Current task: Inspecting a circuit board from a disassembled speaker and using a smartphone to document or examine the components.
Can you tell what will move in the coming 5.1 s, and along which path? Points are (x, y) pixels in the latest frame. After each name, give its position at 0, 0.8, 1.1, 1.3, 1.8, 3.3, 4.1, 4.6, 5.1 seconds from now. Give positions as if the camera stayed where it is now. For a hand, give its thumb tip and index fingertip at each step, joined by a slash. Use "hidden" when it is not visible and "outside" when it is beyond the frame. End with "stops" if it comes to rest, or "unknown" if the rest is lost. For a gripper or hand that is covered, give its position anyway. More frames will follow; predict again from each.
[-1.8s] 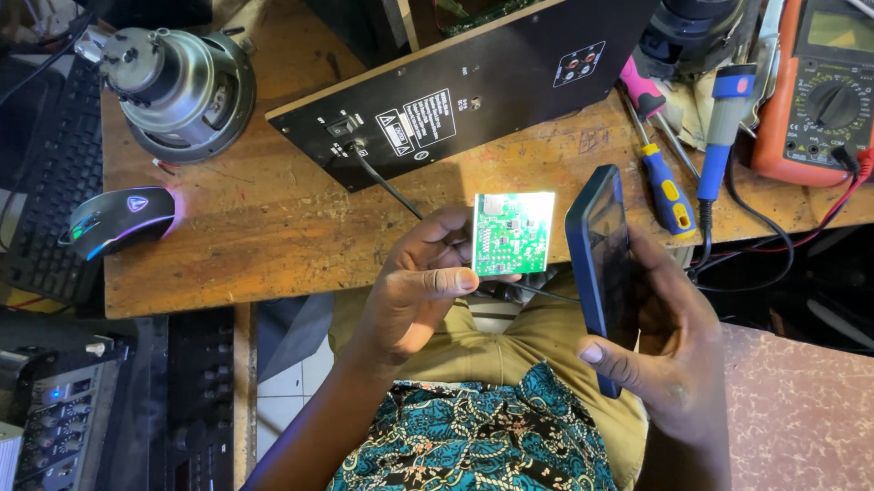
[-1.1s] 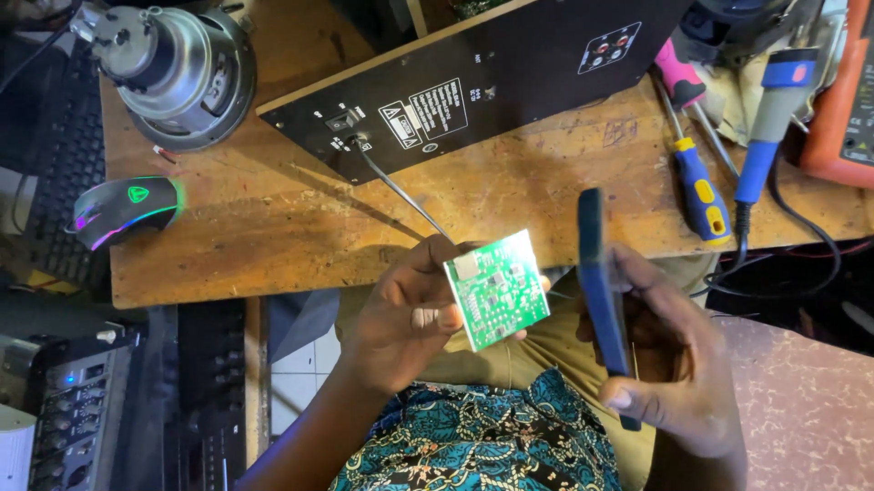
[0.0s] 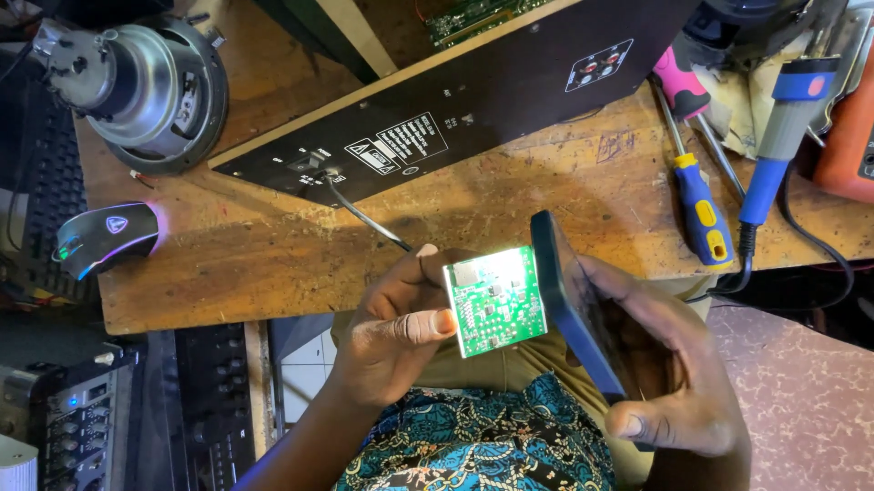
dark blue smartphone: (589, 325) (581, 310) (574, 313) (576, 313) (600, 322) stops
left hand: (449, 324)/(456, 294) (438, 308)/(449, 288) (437, 301)/(453, 285) (440, 304)/(448, 292) (435, 313)/(446, 287) (425, 314)/(443, 285) (432, 311)/(449, 282) stops
right hand: (626, 429)/(583, 263) (613, 405)/(577, 257) (610, 401)/(566, 253) (610, 407)/(571, 257) (623, 431)/(609, 262) (612, 432)/(603, 264) (616, 435)/(606, 262) stops

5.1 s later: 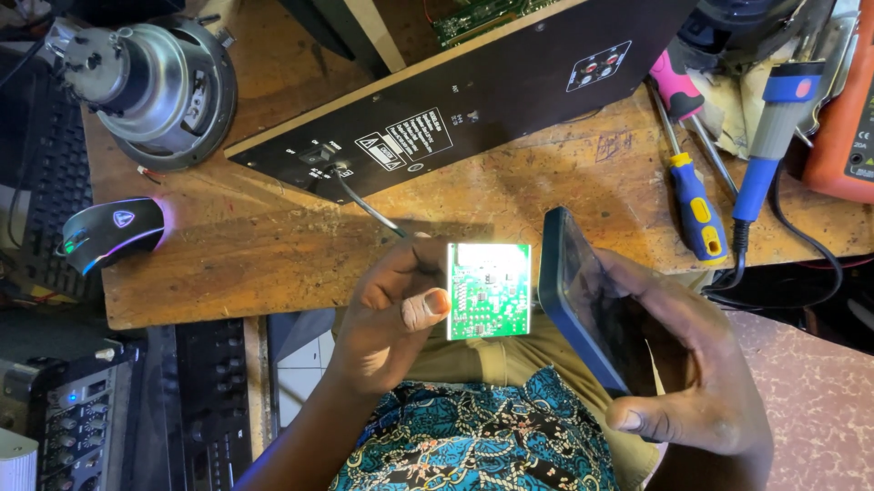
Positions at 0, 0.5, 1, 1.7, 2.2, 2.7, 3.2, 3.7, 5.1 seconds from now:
small green circuit board: (489, 291) (488, 291) (498, 274) (489, 278) (486, 285) (488, 296) (489, 312) (503, 312) (502, 317)
dark blue smartphone: (598, 312) (596, 314) (605, 310) (585, 331) (589, 325) (593, 326) (593, 322) stops
left hand: (444, 303)/(455, 276) (444, 302)/(457, 275) (464, 325)/(475, 216) (471, 292)/(462, 236) (458, 237)/(488, 266) (469, 243)/(498, 263) (476, 256)/(486, 272) (483, 273)/(513, 280) (481, 296)/(534, 258)
right hand: (621, 419)/(605, 262) (618, 419)/(603, 261) (624, 414)/(610, 254) (617, 440)/(583, 275) (615, 433)/(588, 270) (620, 440)/(589, 273) (619, 434)/(594, 269) (616, 427)/(588, 266) (609, 413)/(600, 265)

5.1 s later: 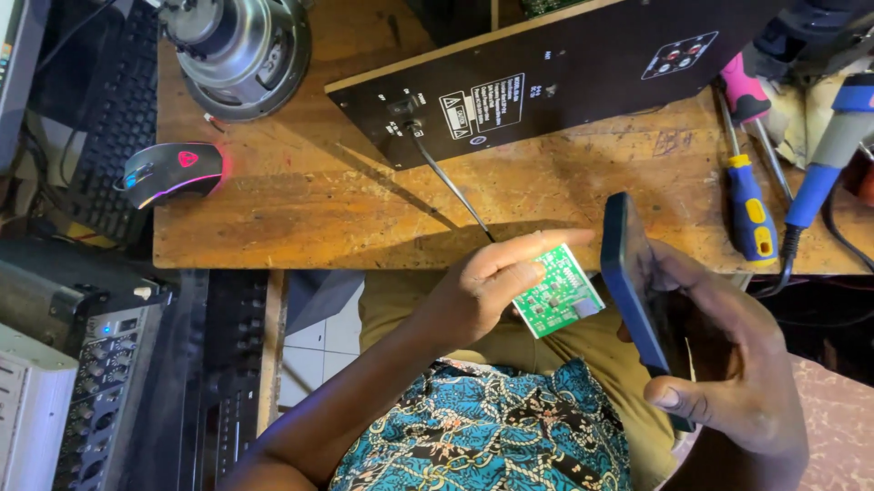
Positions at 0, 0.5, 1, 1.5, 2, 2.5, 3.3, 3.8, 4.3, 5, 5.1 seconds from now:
small green circuit board: (556, 291) (542, 286) (576, 290) (587, 314) (582, 313) (576, 318) (567, 324) (571, 308) (567, 303) (551, 304) (551, 309)
dark blue smartphone: (645, 303) (638, 306) (655, 308) (661, 323) (654, 320) (650, 314) (649, 316) (651, 311) (651, 312) (665, 315) (672, 315)
left hand: (540, 265)/(591, 238) (528, 260)/(576, 257) (539, 287)/(598, 230) (556, 291)/(605, 252) (554, 293)/(601, 273) (546, 281)/(584, 297) (535, 271)/(581, 297) (535, 280)/(576, 260) (535, 262)/(579, 254) (513, 241)/(559, 256) (515, 239)/(563, 272)
right hand: (656, 393)/(653, 254) (650, 391)/(647, 254) (666, 404)/(650, 254) (689, 434)/(665, 265) (678, 428)/(657, 269) (674, 418)/(651, 260) (670, 418)/(650, 264) (670, 411)/(655, 261) (669, 410)/(655, 260) (686, 426)/(666, 258) (698, 427)/(670, 255)

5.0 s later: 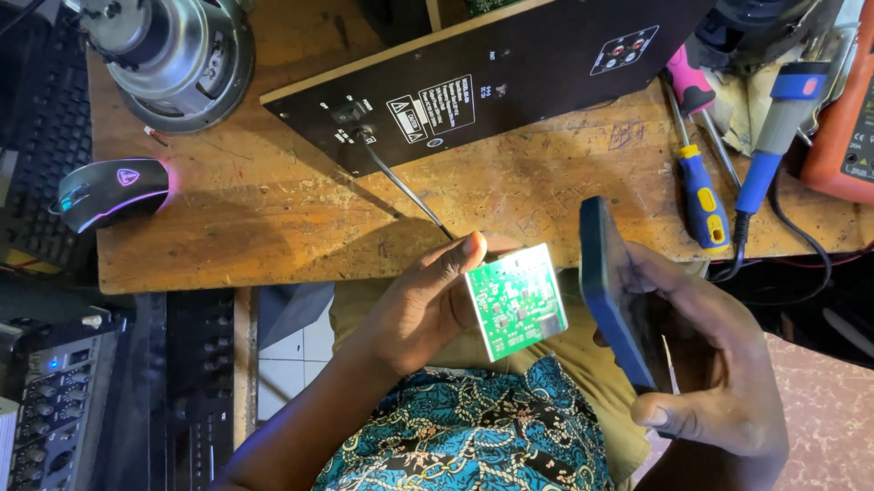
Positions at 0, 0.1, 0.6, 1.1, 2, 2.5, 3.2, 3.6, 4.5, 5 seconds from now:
small green circuit board: (515, 301) (514, 308) (493, 326) (488, 324) (486, 321) (485, 318) (486, 316) (483, 315) (485, 306) (487, 303)
dark blue smartphone: (623, 306) (629, 306) (593, 319) (583, 325) (588, 315) (584, 317) (588, 316) (574, 323) (577, 321) (580, 317)
left hand: (473, 241)/(522, 253) (474, 239)/(523, 269) (479, 247)/(507, 305) (495, 344)/(481, 238) (488, 271)/(518, 295) (509, 330)/(508, 255) (512, 349)/(501, 242) (503, 320)/(497, 250) (503, 373)/(481, 229) (467, 243)/(492, 226)
right hand: (646, 415)/(623, 249) (655, 417)/(626, 246) (633, 427)/(585, 261) (627, 427)/(576, 267) (625, 414)/(585, 263) (619, 414)/(583, 265) (625, 414)/(586, 265) (609, 422)/(571, 266) (609, 419)/(577, 267) (611, 413)/(580, 266)

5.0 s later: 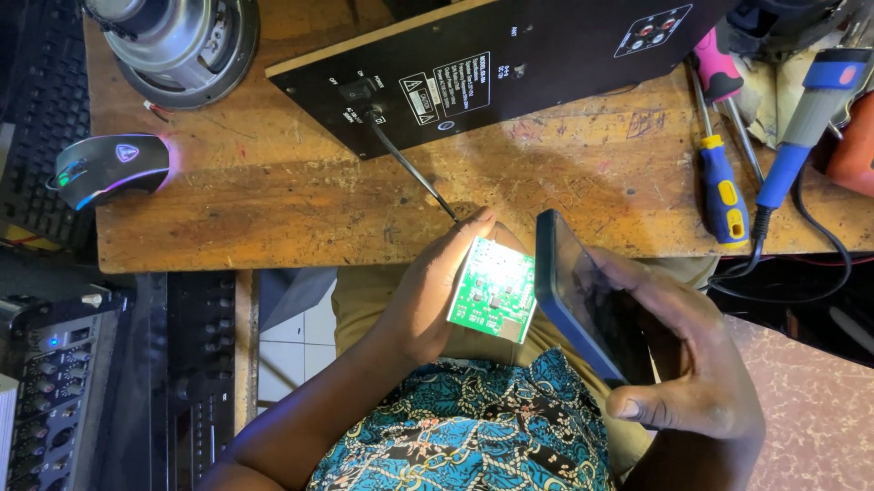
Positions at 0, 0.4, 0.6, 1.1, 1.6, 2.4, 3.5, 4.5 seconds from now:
small green circuit board: (494, 291) (531, 261) (536, 242) (539, 241) (537, 249) (531, 243) stops
dark blue smartphone: (594, 308) (619, 289) (636, 299) (625, 312) (621, 308) (609, 314) (597, 306) (641, 289)
left hand: (477, 228)/(502, 212) (484, 228)/(521, 215) (479, 246)/(500, 195) (489, 263)/(494, 211) (490, 268)/(497, 215) (480, 260)/(490, 212) (479, 255)/(487, 206) (480, 254)/(495, 207)
right hand: (625, 408)/(595, 256) (623, 371)/(620, 234) (631, 391)/(661, 242) (591, 393)/(663, 259) (583, 384)/(655, 251) (579, 405)/(639, 254) (582, 394)/(623, 244) (622, 373)/(672, 235)

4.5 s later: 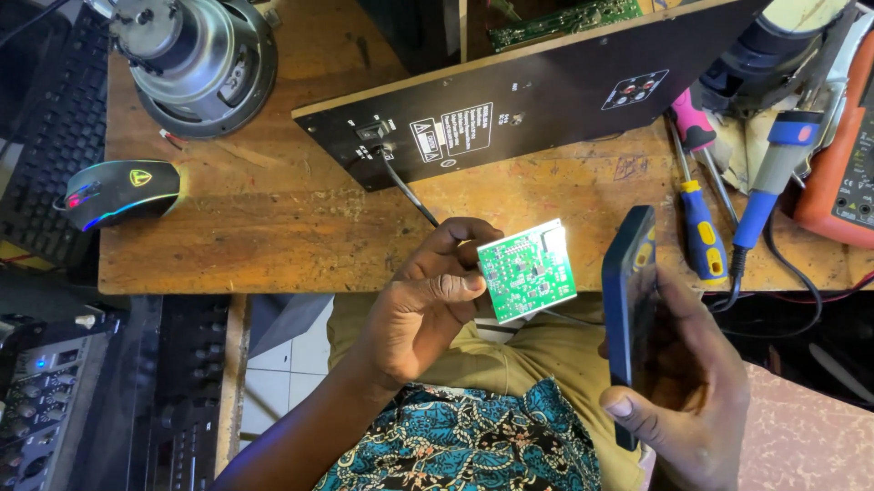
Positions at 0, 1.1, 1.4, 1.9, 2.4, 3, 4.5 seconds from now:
small green circuit board: (526, 271) (513, 263) (514, 264) (458, 247) (558, 165) (588, 201) (525, 179)
dark blue smartphone: (630, 322) (608, 331) (607, 327) (604, 335) (699, 314) (719, 367) (660, 263)
left hand: (480, 286)/(494, 243) (466, 278)/(475, 230) (467, 277)/(477, 230) (403, 277)/(436, 200) (442, 194)/(540, 48) (486, 215)/(568, 102) (537, 219)/(524, 106)
right hand: (614, 402)/(656, 272) (607, 414)/(631, 280) (606, 408)/(629, 276) (610, 426)/(597, 264) (651, 465)/(736, 207) outside/(662, 300) (688, 320)/(617, 201)

